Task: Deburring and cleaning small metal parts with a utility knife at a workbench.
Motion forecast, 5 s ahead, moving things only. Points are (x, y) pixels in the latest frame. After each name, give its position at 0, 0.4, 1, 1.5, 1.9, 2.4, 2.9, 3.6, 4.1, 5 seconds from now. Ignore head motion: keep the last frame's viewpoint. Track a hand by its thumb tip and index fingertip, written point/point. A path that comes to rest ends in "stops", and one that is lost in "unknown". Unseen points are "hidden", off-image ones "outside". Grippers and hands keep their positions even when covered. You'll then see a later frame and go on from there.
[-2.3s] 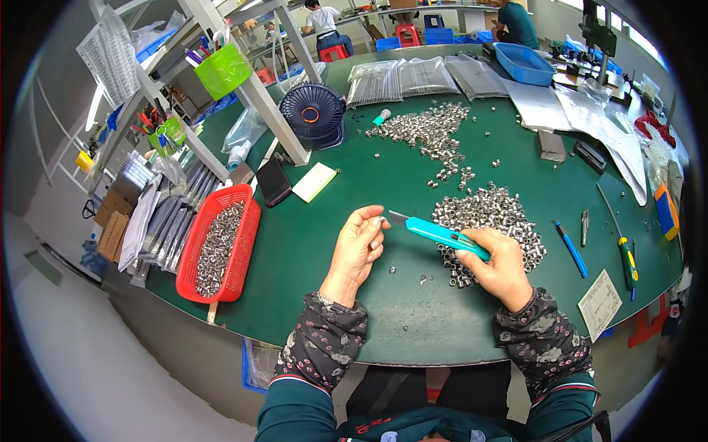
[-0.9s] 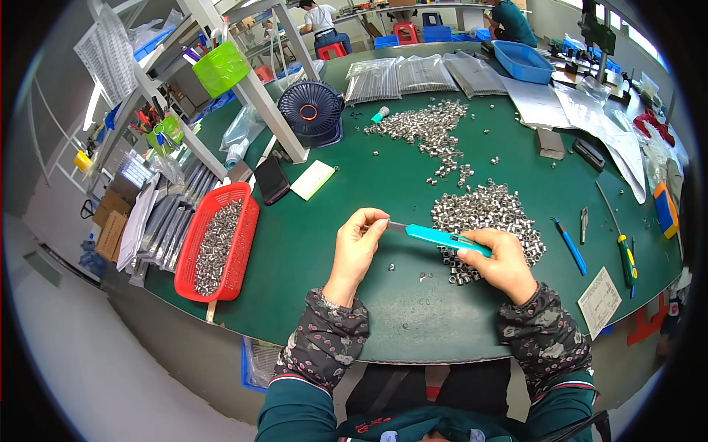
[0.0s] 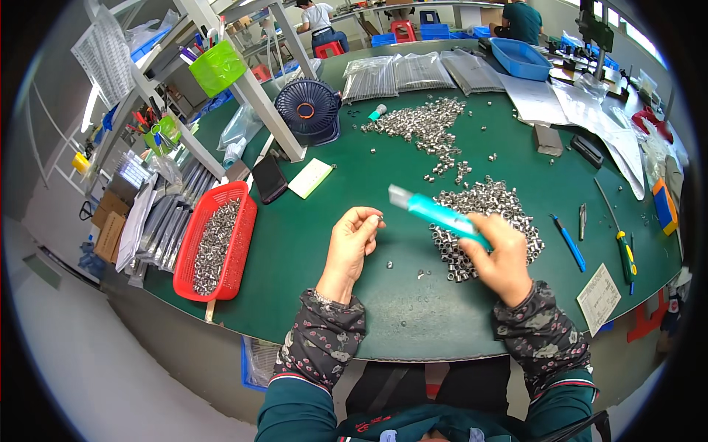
teal utility knife: (442, 217) (448, 214) (431, 236) (451, 208) (446, 214) (437, 227) (432, 238) (435, 234) (441, 223) (432, 237)
small metal sleeve: (389, 264) (389, 264) (389, 264) (389, 264) (384, 246) (377, 221) stops
left hand: (378, 217)/(381, 215) (370, 212)/(374, 209) (368, 209)/(376, 213) (366, 211)/(372, 217) (392, 266)/(386, 256) (372, 218)/(377, 218) (369, 212)/(376, 213) (367, 212)/(377, 213) (368, 212)/(377, 212) (372, 215)/(377, 209)
right hand: (464, 241)/(470, 220) (467, 237)/(472, 218) (453, 256)/(456, 236) (471, 236)/(479, 215) (468, 237)/(473, 218) (460, 250)/(464, 229) (451, 256)/(453, 239) (455, 253)/(461, 233) (460, 247)/(466, 227) (452, 257)/(454, 238)

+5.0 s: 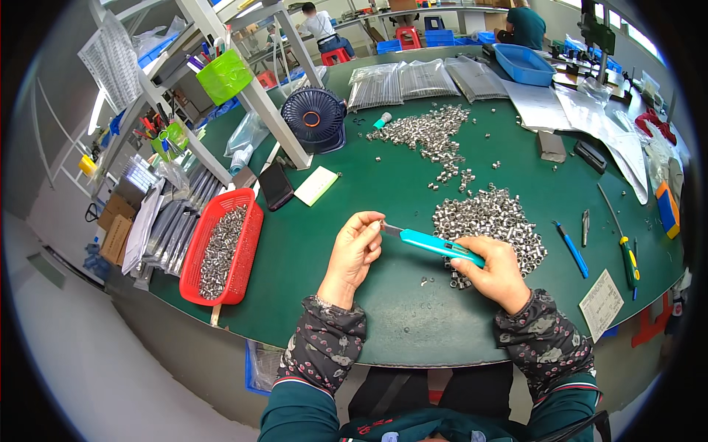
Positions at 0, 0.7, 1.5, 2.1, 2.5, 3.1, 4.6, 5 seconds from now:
teal utility knife: (435, 244) (447, 227) (437, 240) (442, 234) (434, 244) (434, 246) (436, 248) (441, 245)
small metal sleeve: (382, 225) (381, 223) (381, 223) (377, 222) (379, 225) (383, 231) (384, 246) (387, 252)
left hand: (376, 222)/(381, 217) (375, 222)/(383, 218) (373, 222)/(378, 215) (369, 219)/(376, 220) (369, 219)/(379, 221) (374, 221)/(382, 226) (384, 230)/(381, 243) (389, 239)/(383, 251)
right hand: (454, 264)/(457, 245) (466, 249)/(471, 231) (458, 260)/(462, 239) (460, 255)/(465, 236) (454, 264)/(457, 244) (455, 263)/(458, 245) (465, 262)/(465, 237) (471, 253)/(466, 227)

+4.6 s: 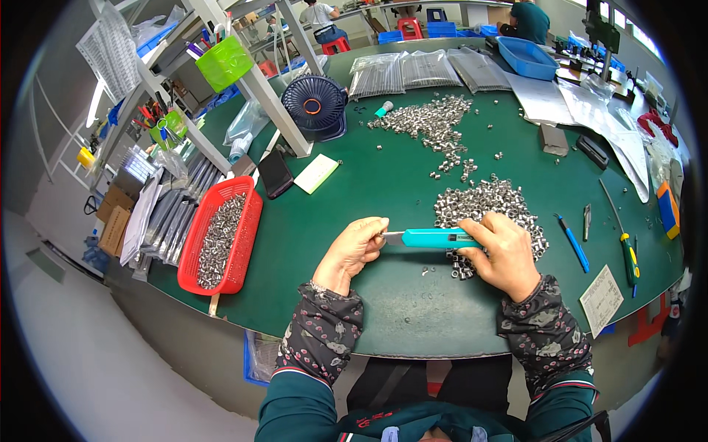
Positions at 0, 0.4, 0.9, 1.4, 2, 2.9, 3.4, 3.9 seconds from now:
teal utility knife: (437, 238) (443, 234) (442, 227) (440, 233) (446, 216) (499, 226) (522, 260) (469, 201)
small metal sleeve: (384, 234) (387, 241) (381, 212) (385, 218) (382, 213) hidden hidden hidden
left hand: (384, 219)/(381, 232) (390, 228)/(383, 240) (373, 209)/(380, 209) (380, 215)/(383, 212) (375, 209)/(382, 210) (343, 225)/(349, 233) (448, 265)/(440, 255) (393, 219)/(394, 219)
right hand: (466, 252)/(467, 227) (473, 243)/(468, 217) (467, 247)/(470, 221) (459, 252)/(459, 231) (473, 238)/(478, 213) (522, 257)/(533, 228) (533, 293)/(543, 266) (483, 241)/(488, 231)

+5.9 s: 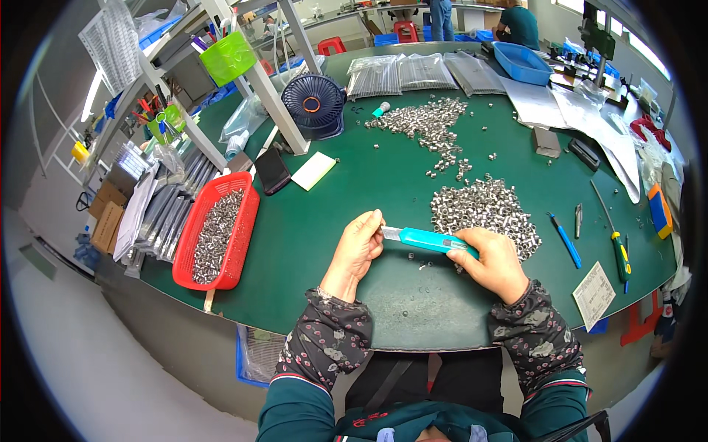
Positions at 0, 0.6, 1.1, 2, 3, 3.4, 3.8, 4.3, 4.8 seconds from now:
teal utility knife: (433, 241) (434, 244) (436, 238) (440, 224) (438, 226) (436, 231) (431, 238) (438, 229) (431, 238)
small metal sleeve: (379, 228) (383, 240) (383, 234) (374, 213) (376, 216) (374, 216) (375, 215) stops
left hand: (374, 210)/(380, 226) (387, 224)/(379, 241) (382, 221)/(378, 237) (369, 211)/(372, 207) (369, 212)/(374, 213) (367, 213)/(375, 216) (364, 212)/(373, 212) (367, 212)/(376, 215) (371, 212)/(379, 216)
right hand: (451, 255)/(456, 240) (458, 256)/(465, 235) (463, 253)/(469, 233) (454, 246)/(462, 222) (455, 248)/(459, 227) (453, 252)/(457, 231) (450, 257)/(453, 236) (455, 250)/(459, 228) (450, 258)/(455, 236)

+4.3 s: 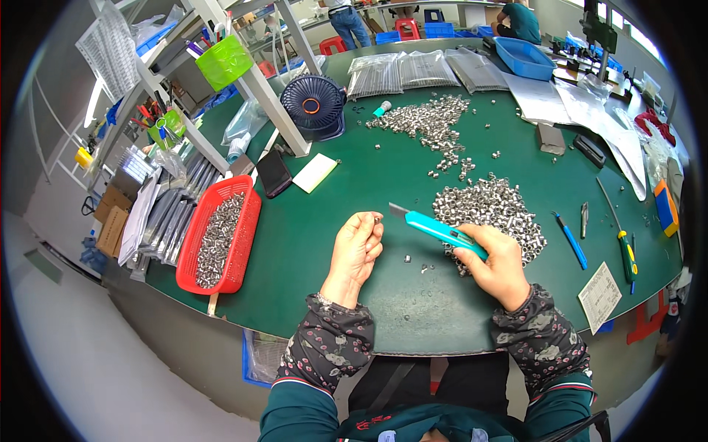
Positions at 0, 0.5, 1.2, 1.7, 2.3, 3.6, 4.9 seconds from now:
teal utility knife: (439, 231) (432, 240) (440, 229) (434, 241) (447, 219) (432, 241) (434, 240)
small metal sleeve: (407, 259) (407, 259) (407, 259) (407, 259) (408, 259) (380, 224) (379, 221)
left hand: (368, 214)/(377, 217) (372, 214)/(380, 218) (367, 212)/(378, 214) (372, 216)/(376, 214) (407, 255)/(401, 246) (373, 217)/(380, 221) (375, 219)/(378, 212)

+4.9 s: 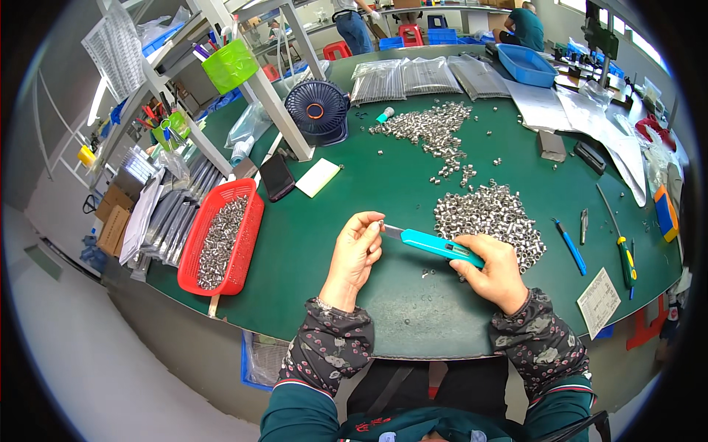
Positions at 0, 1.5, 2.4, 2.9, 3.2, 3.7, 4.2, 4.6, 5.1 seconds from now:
small metal sleeve: (382, 225) (380, 223) (380, 231) (380, 233) (379, 233) (378, 238) (378, 245) (381, 242) (384, 231)
left hand: (377, 223)/(380, 217) (371, 220)/(380, 215) (373, 222)/(382, 226) (371, 219)/(381, 232) (371, 218)/(379, 232) (372, 219)/(376, 239) (379, 227)/(372, 249) (380, 227)/(378, 244) (376, 226)/(381, 224)

